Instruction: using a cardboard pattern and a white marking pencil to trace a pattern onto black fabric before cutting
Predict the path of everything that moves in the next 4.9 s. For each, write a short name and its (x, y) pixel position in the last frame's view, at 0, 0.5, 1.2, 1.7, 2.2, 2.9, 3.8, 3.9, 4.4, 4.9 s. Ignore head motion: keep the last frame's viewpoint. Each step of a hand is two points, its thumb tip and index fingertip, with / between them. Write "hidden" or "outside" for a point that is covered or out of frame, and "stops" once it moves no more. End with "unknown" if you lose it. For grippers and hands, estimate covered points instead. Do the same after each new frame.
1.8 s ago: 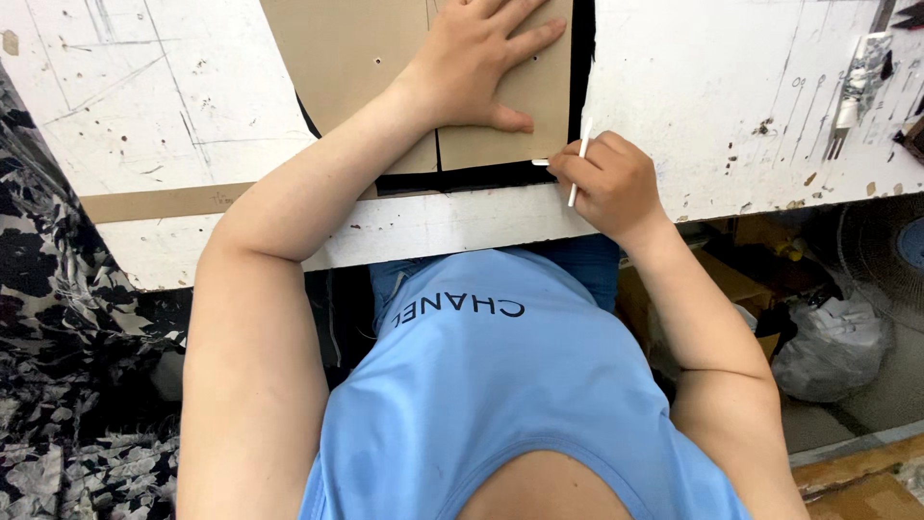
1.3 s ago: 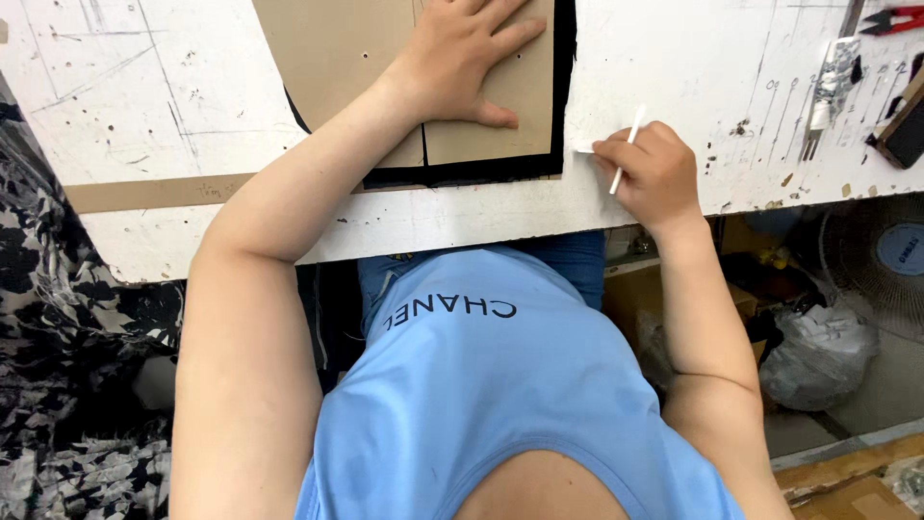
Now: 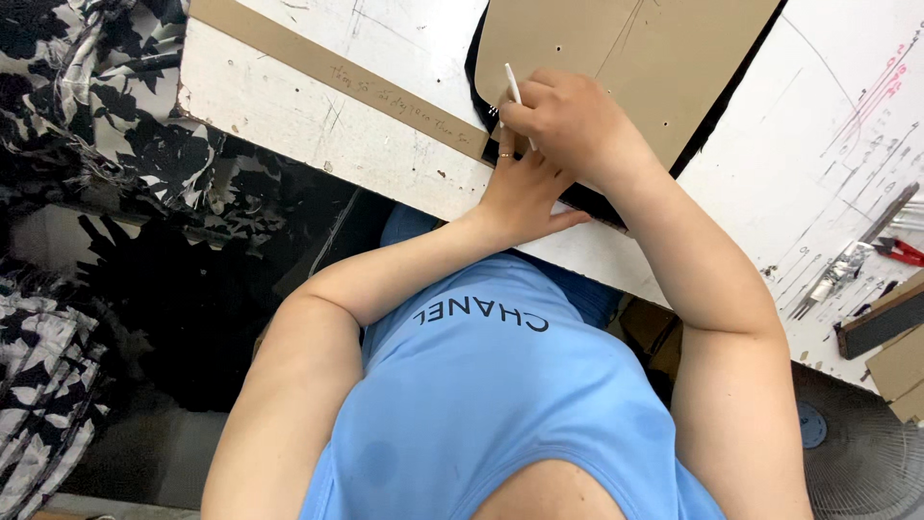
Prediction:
brown cardboard pattern: (614, 58) (614, 58) (614, 58) (614, 58) (614, 58) (614, 58) (708, 8) (863, 25) outside outside
white marking pencil: (520, 101) (541, 78) (517, 32) (521, 12) outside (813, 105) (792, 132) (915, 140) (838, 165) (832, 176)
white tailor's chalk: (495, 110) (501, 95) (482, 42) (490, 21) outside hidden hidden hidden (792, 142) (801, 147)
black embroidered fabric piece: (707, 118) (707, 118) (707, 118) (707, 118) (707, 118) (707, 118) (707, 118) (707, 118) (654, 27) outside
left hand: (589, 212)/(585, 156) (590, 214)/(589, 147) (584, 212)/(593, 142) (578, 210)/(593, 145) (585, 220)/(591, 143) (586, 214)/(596, 145) (585, 206)/(601, 151) (587, 204)/(607, 158) (567, 177)/(581, 154) (574, 125)/(572, 114)
right hand: (534, 117)/(522, 129) (512, 101)/(510, 99) (482, 46)/(495, 56) (490, 23)/(503, 35) outside (796, 70)/(807, 70) (767, 103)/(773, 105) (891, 92)/(909, 87) (818, 153)/(834, 140) (813, 155)/(827, 155)

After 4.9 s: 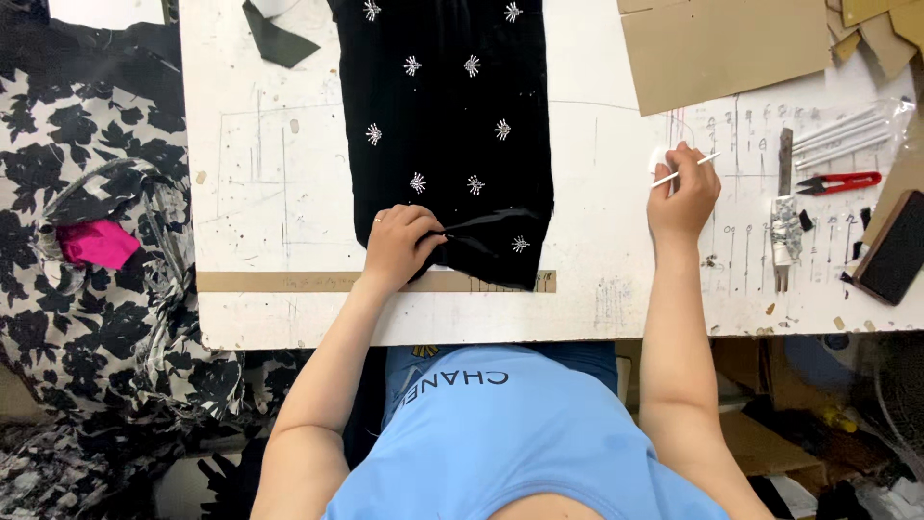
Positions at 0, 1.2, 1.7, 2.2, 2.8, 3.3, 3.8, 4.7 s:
white marking pencil: (684, 169) hidden (448, 1) outside (506, 150) (561, 23) (506, 144) (711, 61)
black embroidered fabric piece: (448, 130) outside outside stops
black embroidered fabric piece: hidden outside outside outside (395, 1) outside (420, 99) (565, 41)
black embroidered fabric piece: hidden hidden hidden outside outside hidden hidden (396, 139)
left hand: (445, 238)/(440, 232) (343, 11)/(311, 4) (380, 12)/outside outside (422, 120)/(376, 56) outside (348, 158)/(345, 155) unknown
right hand: (658, 163)/(668, 157) outside (415, 48)/outside outside (500, 169)/(488, 150) (522, 43)/(530, 24) (481, 180)/(487, 151) (686, 23)/(674, 4)

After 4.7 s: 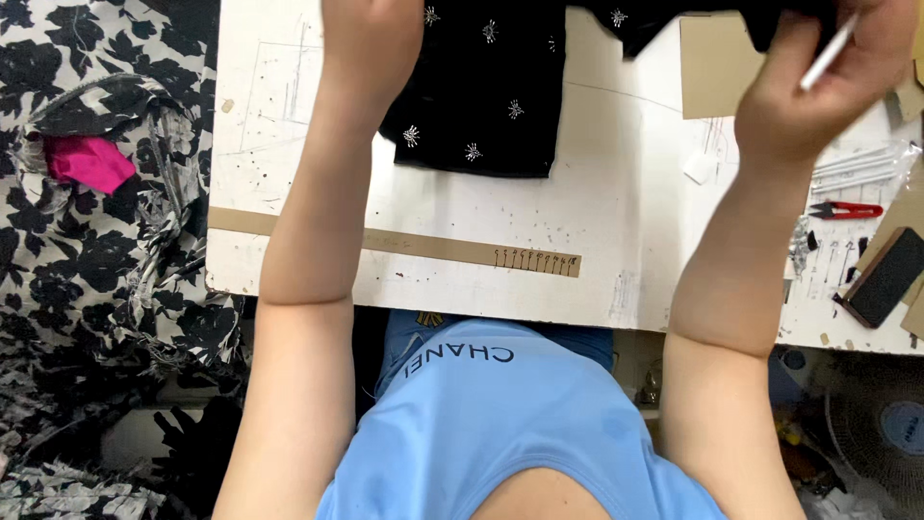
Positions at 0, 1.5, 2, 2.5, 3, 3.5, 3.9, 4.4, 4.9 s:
brown cardboard pattern: (722, 65) (765, 81) (743, 53) (687, 70) (629, 87) (504, 172) (523, 168) (469, 176) (466, 184)
white marking pencil: (829, 52) (821, 121) (776, 135) (727, 150) (674, 167) (611, 193) (622, 176) (579, 184) (576, 185)
black embroidered fabric piece: (679, 12) (404, 219) stops
right hand: (810, 11)/outside (806, 99)/(851, 114) (739, 0)/outside unknown

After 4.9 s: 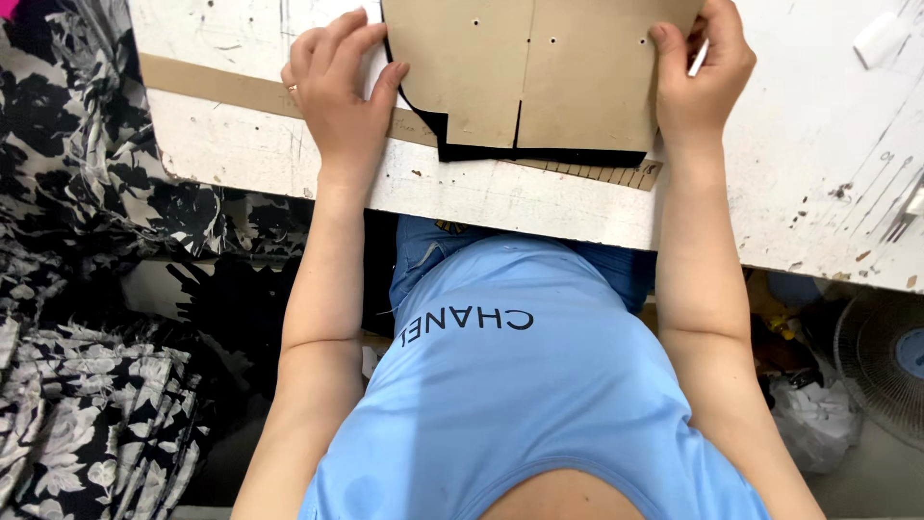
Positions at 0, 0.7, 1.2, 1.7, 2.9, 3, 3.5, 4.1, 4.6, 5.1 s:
brown cardboard pattern: (530, 43) (523, 52) (523, 45) outside outside outside outside outside outside outside
white marking pencil: (699, 58) (685, 67) (688, 63) (720, 21) (723, 27) (723, 55) (727, 22) (718, 15) outside outside
left hand: (404, 59)/(380, 35) (491, 156)/(498, 148) (495, 147)/(496, 147) (505, 166)/(492, 154) (505, 167)/(498, 143) (504, 166)/(498, 141) (500, 160)/(498, 139) (500, 152)/(501, 137) (495, 144)/(487, 137) (490, 149)/(479, 144)
right hand: (665, 25)/(678, 26) (655, 25)/(672, 51) (651, 24)/(669, 29) (653, 25)/outside (654, 31)/outside (656, 51)/(687, 31) (668, 30)/(702, 1) (653, 23)/outside outside outside

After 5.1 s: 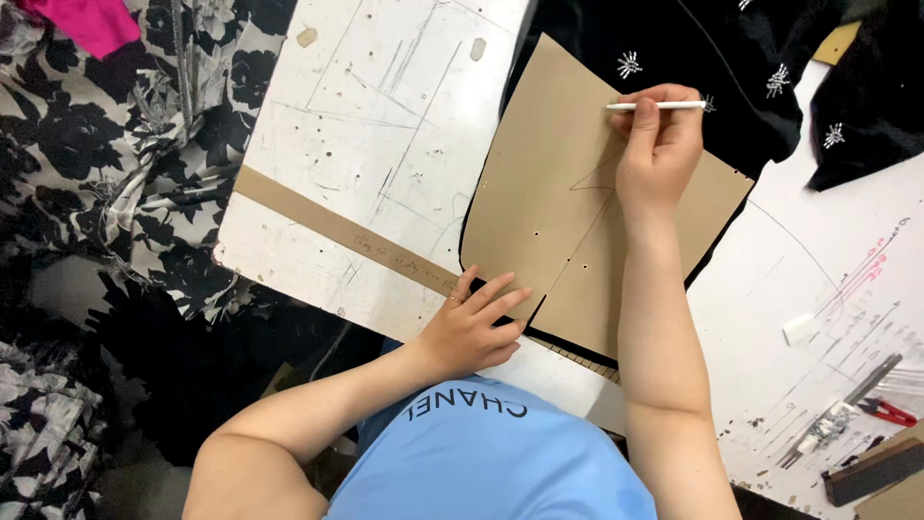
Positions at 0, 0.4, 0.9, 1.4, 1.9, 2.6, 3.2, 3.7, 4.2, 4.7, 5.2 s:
white marking pencil: (655, 105) (670, 104) (683, 102) (792, 177) (779, 177) (779, 186) (567, 236) (632, 261) (602, 278) (685, 303) (680, 287)
right hand: (647, 97)/(640, 101) (667, 100)/(663, 97) (667, 95)/(667, 116) (782, 170)/(777, 173) (770, 173)/(765, 174) (767, 183)/(763, 184) (551, 237)/(555, 233) (611, 260)/(611, 254) (599, 270)/(602, 275) (672, 297)/(675, 295) (656, 275)/(660, 289)

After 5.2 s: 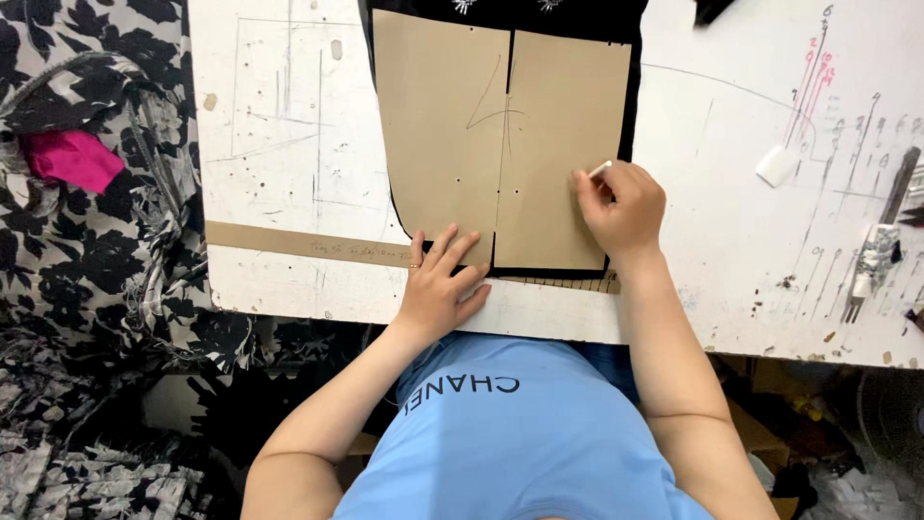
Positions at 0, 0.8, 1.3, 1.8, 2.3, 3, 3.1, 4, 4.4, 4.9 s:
white marking pencil: (599, 170) (507, 72) (510, 100) (556, 96) (769, 210) (755, 161) (687, 116) (373, 41) outside outside
white tailor's chalk: (778, 165) (778, 165) (778, 165) (778, 165) (778, 165) (737, 144) (655, 91) (395, 74) (394, 30) outside
left hand: (487, 282)/(485, 268) (488, 268)/(484, 259) (482, 115)/(479, 78) (489, 116)/(457, 50) (472, 109)/(449, 51) (480, 107)/(449, 53) (485, 96)/(450, 52) (485, 87)/(454, 51) (492, 93)/(460, 51) (485, 105)/(459, 56)
right hand: (571, 169)/(583, 181) (493, 115)/(494, 91) (491, 115)/(496, 85) (538, 123)/(539, 91) (763, 196)/(780, 187) (746, 142)/(747, 130) (671, 96)/(668, 89) (427, 49)/(408, 60) (432, 9)/(412, 20) outside

